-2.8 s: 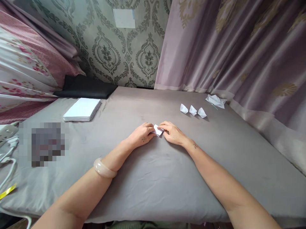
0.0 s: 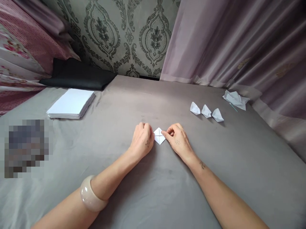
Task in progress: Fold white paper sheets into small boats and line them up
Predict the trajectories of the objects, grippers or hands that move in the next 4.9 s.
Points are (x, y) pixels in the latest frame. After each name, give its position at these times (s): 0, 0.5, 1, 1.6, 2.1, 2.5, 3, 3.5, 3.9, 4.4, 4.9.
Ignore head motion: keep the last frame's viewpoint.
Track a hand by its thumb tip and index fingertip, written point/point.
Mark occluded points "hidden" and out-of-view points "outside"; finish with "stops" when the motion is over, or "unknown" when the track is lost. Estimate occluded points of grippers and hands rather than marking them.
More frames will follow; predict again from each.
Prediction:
left hand: (151, 134)/(153, 134) (152, 144)/(155, 140) (153, 140)/(154, 137) (152, 140)/(156, 136) (156, 134)/(152, 137) (154, 134)/(154, 134) (154, 135)/(155, 137) (154, 138)/(153, 140) (150, 146)/(153, 143) (152, 151)/(157, 144) (151, 150)/(160, 139)
right hand: (163, 131)/(166, 134) (171, 144)/(158, 135) (171, 141)/(163, 137) (165, 137)/(160, 136) (162, 135)/(162, 138) (162, 135)/(161, 135) (164, 136)/(159, 138) (164, 139)/(159, 140) (166, 142)/(159, 140) (167, 148)/(157, 138) (168, 148)/(160, 136)

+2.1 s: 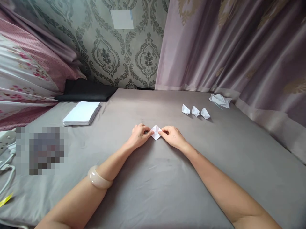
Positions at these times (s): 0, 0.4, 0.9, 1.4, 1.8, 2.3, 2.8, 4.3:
left hand: (154, 132)/(151, 135) (152, 132)/(153, 133) (152, 132)/(153, 135) (152, 135)/(153, 138) (150, 141)/(153, 140) (151, 145)/(156, 141) (151, 145)/(158, 136) (155, 132)/(157, 134)
right hand: (159, 132)/(159, 135) (159, 133)/(158, 133) (161, 133)/(157, 135) (161, 135)/(158, 138) (163, 137)/(158, 137) (164, 142)/(155, 135) (165, 142)/(158, 134) (160, 133)/(157, 132)

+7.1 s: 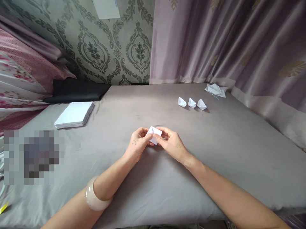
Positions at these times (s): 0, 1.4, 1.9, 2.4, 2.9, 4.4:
left hand: (156, 133)/(153, 133) (158, 135)/(156, 131) (158, 133)/(157, 129) (157, 133)/(157, 129) (157, 135)/(160, 130) (157, 141)/(155, 138)
right hand: (154, 135)/(153, 130) (160, 130)/(160, 128) (158, 131)/(155, 130) (157, 135)/(155, 130) (160, 132)/(157, 129) (162, 139)/(159, 137)

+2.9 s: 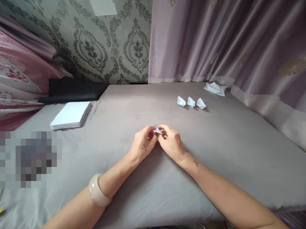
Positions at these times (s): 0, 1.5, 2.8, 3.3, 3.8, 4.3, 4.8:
white folded paper boat: (158, 131) (156, 136) (157, 133) (156, 136) (157, 137) (159, 138) (160, 138)
left hand: (156, 135)/(159, 130) (156, 141)/(154, 139) (156, 133)/(156, 130) (154, 135)/(156, 135) (151, 137)/(157, 131) (160, 138)/(160, 137) (159, 139)/(160, 140)
right hand: (159, 132)/(155, 129) (161, 139)/(157, 138) (159, 132)/(156, 129) (159, 134)/(155, 133) (162, 136)/(160, 134) (161, 136)/(159, 135) (164, 136)/(161, 136)

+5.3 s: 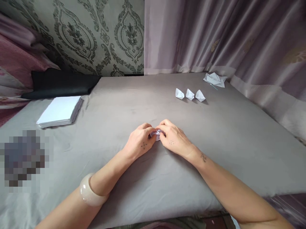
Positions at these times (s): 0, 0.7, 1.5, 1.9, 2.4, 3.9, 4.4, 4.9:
white folded paper boat: (158, 134) (157, 133) (157, 135) (157, 134) (156, 134) (155, 130) stops

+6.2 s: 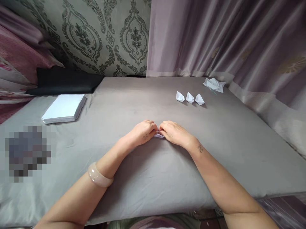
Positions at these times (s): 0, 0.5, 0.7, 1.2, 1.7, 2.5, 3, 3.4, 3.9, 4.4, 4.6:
white folded paper boat: (159, 134) (158, 135) (158, 135) (152, 124) (153, 126) (153, 128) stops
left hand: (157, 131)/(157, 134) (155, 131)/(157, 134) (155, 131)/(157, 134) (155, 127)/(156, 121) (156, 128)/(157, 122) (156, 124)/(159, 123) (154, 123)/(156, 124) (153, 129)/(155, 127) (152, 132)/(152, 133) stops
right hand: (160, 131)/(162, 135) (161, 132)/(158, 136) (159, 135)/(157, 138) (157, 129)/(155, 131) (156, 128)/(154, 131) (156, 128)/(153, 132) (154, 128)/(152, 129) (154, 131)/(151, 128) (154, 133)/(151, 129) (154, 130)/(151, 131) (155, 130)/(152, 133)

